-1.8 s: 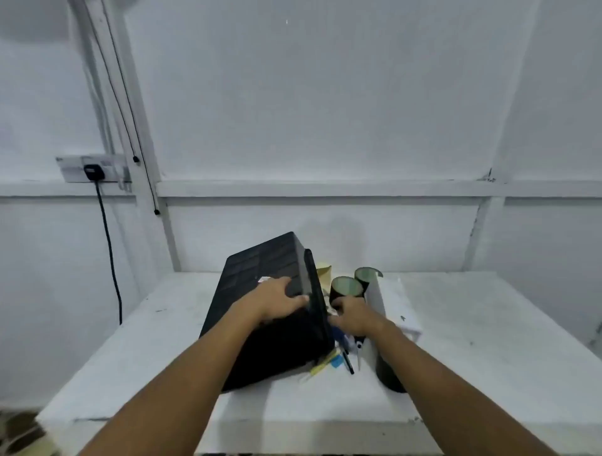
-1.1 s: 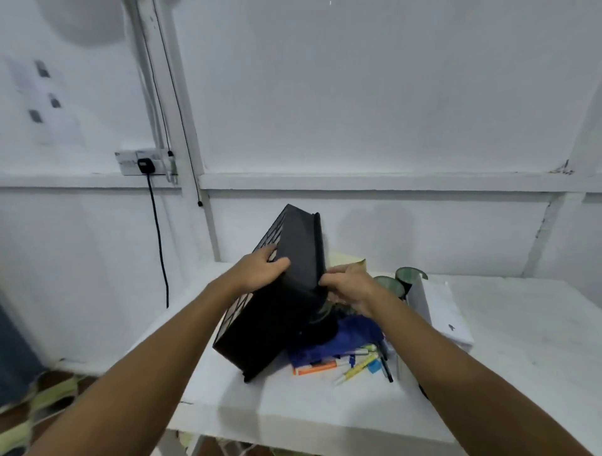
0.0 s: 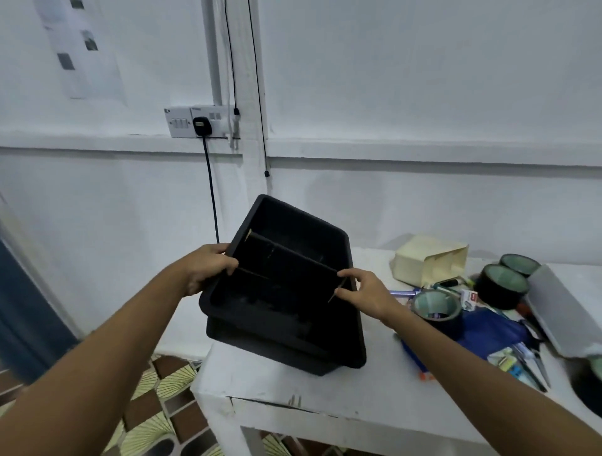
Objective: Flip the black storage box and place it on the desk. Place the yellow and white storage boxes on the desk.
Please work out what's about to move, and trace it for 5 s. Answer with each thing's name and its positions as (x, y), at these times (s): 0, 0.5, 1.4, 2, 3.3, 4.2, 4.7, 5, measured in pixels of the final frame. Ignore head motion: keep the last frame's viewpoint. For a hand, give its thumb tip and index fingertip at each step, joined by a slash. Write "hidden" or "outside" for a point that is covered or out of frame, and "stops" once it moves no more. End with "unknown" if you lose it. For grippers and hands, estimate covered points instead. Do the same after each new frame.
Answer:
black storage box: (284, 287) (297, 297) (296, 292) (262, 285) stops
yellow storage box: (429, 260) (429, 260) (429, 260) (429, 260) (400, 251) (395, 249) (400, 242) (400, 242)
left hand: (225, 276)/(248, 261) (243, 296)/(249, 277) (249, 290)/(248, 266) (379, 250)/(372, 228) (394, 250)/(397, 244) (383, 256)/(382, 246) (526, 247)/(515, 226) (564, 303)/(582, 276)
right hand: (336, 291)/(337, 275) (340, 307)/(342, 280) (341, 297)/(347, 270) (437, 261)/(440, 246) (418, 250)/(429, 230) (410, 257)/(412, 239) (533, 247)/(535, 225) outside

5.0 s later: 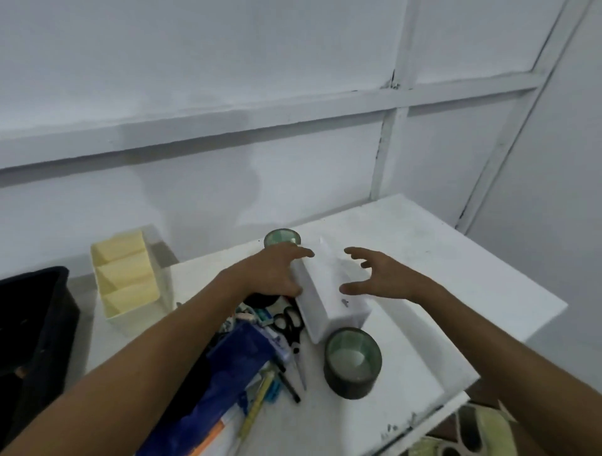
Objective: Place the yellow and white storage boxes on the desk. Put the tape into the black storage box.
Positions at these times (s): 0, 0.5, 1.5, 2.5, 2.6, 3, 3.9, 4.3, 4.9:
white storage box: (327, 290) (331, 283) (191, 199) (199, 231) (200, 232) (196, 229) stops
black tape roll: (169, 379) (169, 379) (169, 379) (169, 379) (169, 379) (169, 379) (142, 353) outside outside
black tape roll: (262, 297) (262, 297) (262, 297) (262, 297) (262, 297) (262, 297) (219, 281) (23, 292) outside
left hand: (299, 290)/(312, 250) (312, 288)/(328, 253) (172, 232)/(170, 198) (187, 254)/(176, 232) (189, 256)/(174, 232) (200, 307)/(171, 275) (148, 368)/(142, 363) outside outside
right hand: (339, 289)/(343, 250) (350, 291)/(343, 258) (188, 200)/(189, 183) (212, 241)/(206, 215) (216, 245)/(221, 216) (236, 296)/(238, 252) (230, 290)/(218, 277) (44, 302)/(21, 295) outside

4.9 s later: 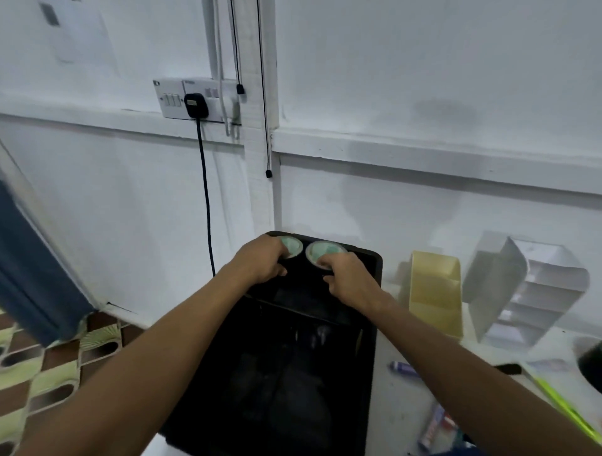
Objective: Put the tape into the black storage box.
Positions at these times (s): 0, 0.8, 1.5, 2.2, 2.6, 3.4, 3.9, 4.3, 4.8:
black tape roll: (288, 254) (285, 269) stops
black tape roll: (325, 260) (318, 273) hidden hidden hidden (321, 275) stops
black tape roll: (593, 365) (593, 365) (593, 365) outside outside (591, 325) (345, 240) (294, 267) (297, 290)
black tape roll: outside outside outside outside outside outside (401, 297) (342, 282) (332, 299)
left hand: (285, 270)/(282, 261) (283, 288)/(284, 279) (389, 288)/(386, 258) outside outside outside (340, 257)/(342, 252) (283, 275)/(287, 275) (283, 303)/(282, 299)
right hand: (332, 279)/(321, 266) (323, 291)/(315, 283) (411, 301)/(412, 279) outside outside outside (428, 281)/(419, 276) (362, 268)/(355, 269) (346, 286)/(347, 290)

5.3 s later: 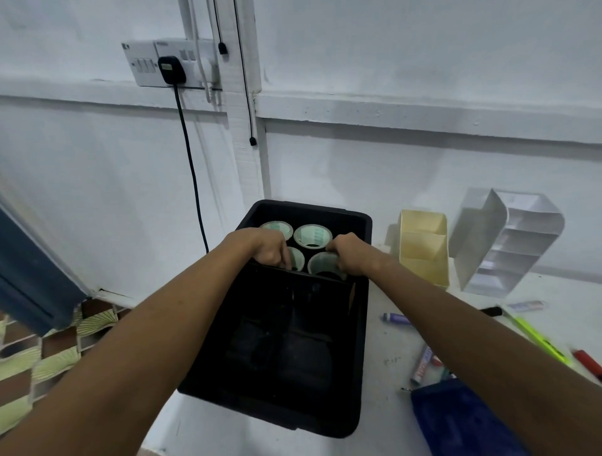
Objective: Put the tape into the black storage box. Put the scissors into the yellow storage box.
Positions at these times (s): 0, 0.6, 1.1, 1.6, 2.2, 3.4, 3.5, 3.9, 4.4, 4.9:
small black scissors: outside outside outside outside outside (477, 187) (467, 191) (439, 212) (437, 214) (428, 224)
large black scissors: (480, 343) (480, 343) (480, 343) (480, 353) (479, 326) (449, 149) (444, 158) (427, 191) (415, 204) (416, 205)
blue pencil pouch: (466, 421) (466, 421) (466, 421) (466, 421) (485, 374) (504, 419) stops
left hand: (281, 264)/(290, 270) (358, 239)/(361, 231) (477, 318)/(488, 316) (477, 373)/(515, 360) (492, 342)/(511, 315) (450, 151)/(440, 138) (445, 159)/(435, 155) (425, 193)/(422, 197) (426, 213)/(415, 212) (440, 300)/(419, 282)
right hand: (341, 263)/(330, 260) (391, 257)/(385, 245) (569, 355)/(555, 341) (597, 414)/(580, 380) (588, 386)/(577, 357) (489, 176)/(486, 165) (478, 181)/(474, 172) (448, 207)/(445, 201) (438, 219)/(439, 217) (493, 332)/(479, 310)

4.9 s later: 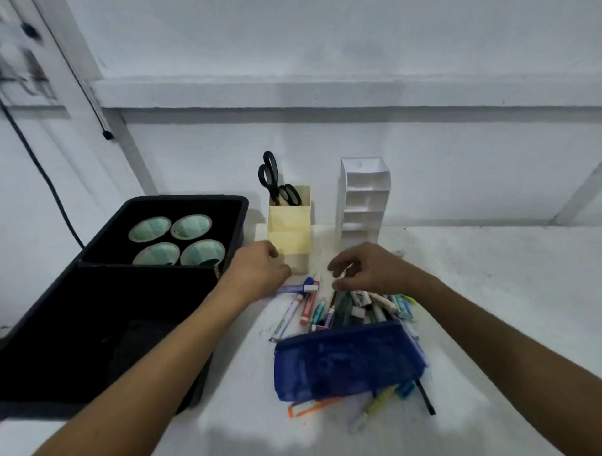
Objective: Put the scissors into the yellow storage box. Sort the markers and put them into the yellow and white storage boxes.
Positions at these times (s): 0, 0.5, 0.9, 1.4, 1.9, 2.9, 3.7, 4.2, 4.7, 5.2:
blue pencil pouch: (348, 361) (346, 364) (359, 367) (478, 343) (504, 318) (464, 308) (483, 315) stops
white marker with blue cap: (290, 313) (290, 313) (290, 313) (290, 313) (290, 313) (290, 313) (292, 311) (289, 298) (268, 197) (270, 211)
black marker with red cap: (482, 336) (482, 336) (482, 336) (482, 336) (482, 336) (482, 336) (449, 322) (456, 295) (309, 201) (293, 211)
left hand: (289, 265)/(276, 252) (270, 340)/(267, 326) (271, 354)/(266, 330) (274, 348)/(270, 328) (272, 349)/(269, 327) (272, 348)/(269, 326) (284, 335)/(279, 330) (282, 290)/(277, 284) (265, 172)/(264, 176) (273, 202)/(271, 208)
right hand: (332, 284)/(327, 267) (364, 343)/(352, 324) (375, 335)/(362, 322) (518, 340)/(511, 326) (544, 330)/(542, 316) (480, 304)/(483, 294) (440, 332)/(447, 331) (441, 280)/(441, 268) (311, 195)/(314, 192) (296, 211)/(289, 207)

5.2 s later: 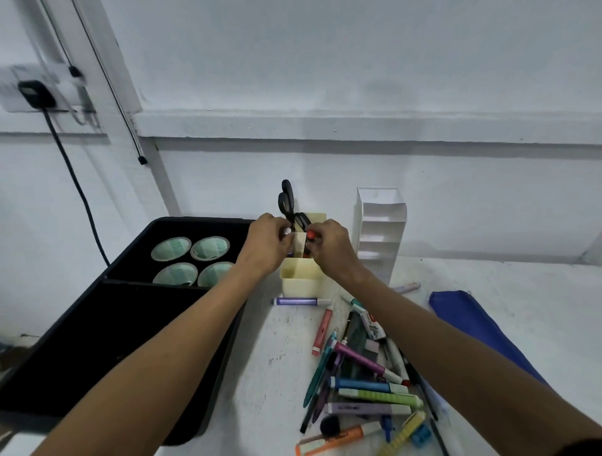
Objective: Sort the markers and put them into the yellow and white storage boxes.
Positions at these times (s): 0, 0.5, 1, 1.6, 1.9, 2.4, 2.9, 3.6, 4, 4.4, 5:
black marker with red cap: (309, 242) (297, 249) stops
white marker with black cap: (400, 290) (400, 290) (400, 290) (400, 290) (391, 294) (391, 291) (439, 288) (463, 315) (460, 325) (459, 326) (456, 311)
white marker with red cap: (398, 362) (398, 362) (398, 362) (398, 362) (398, 362) (398, 362) (398, 362) (398, 362) (398, 362) (401, 366) (390, 304)
left hand: (290, 231)/(288, 236) (294, 246)/(290, 241) (341, 264)/(340, 247) (337, 343)/(336, 332) (335, 312)/(340, 301) (330, 315)/(334, 307) (316, 327)/(315, 325) (375, 332)/(369, 308) (371, 343)/(377, 324) (401, 363)/(418, 360) (394, 311)/(400, 301)
right hand: (313, 241)/(306, 237) (301, 250)/(300, 249) (391, 270)/(387, 260) (418, 292)/(411, 284) (411, 289)/(401, 273) (408, 292)/(402, 287) (445, 287)/(448, 279) (474, 312)/(479, 302) (469, 322)/(474, 313) (468, 324)/(473, 314) (464, 307)/(469, 292)

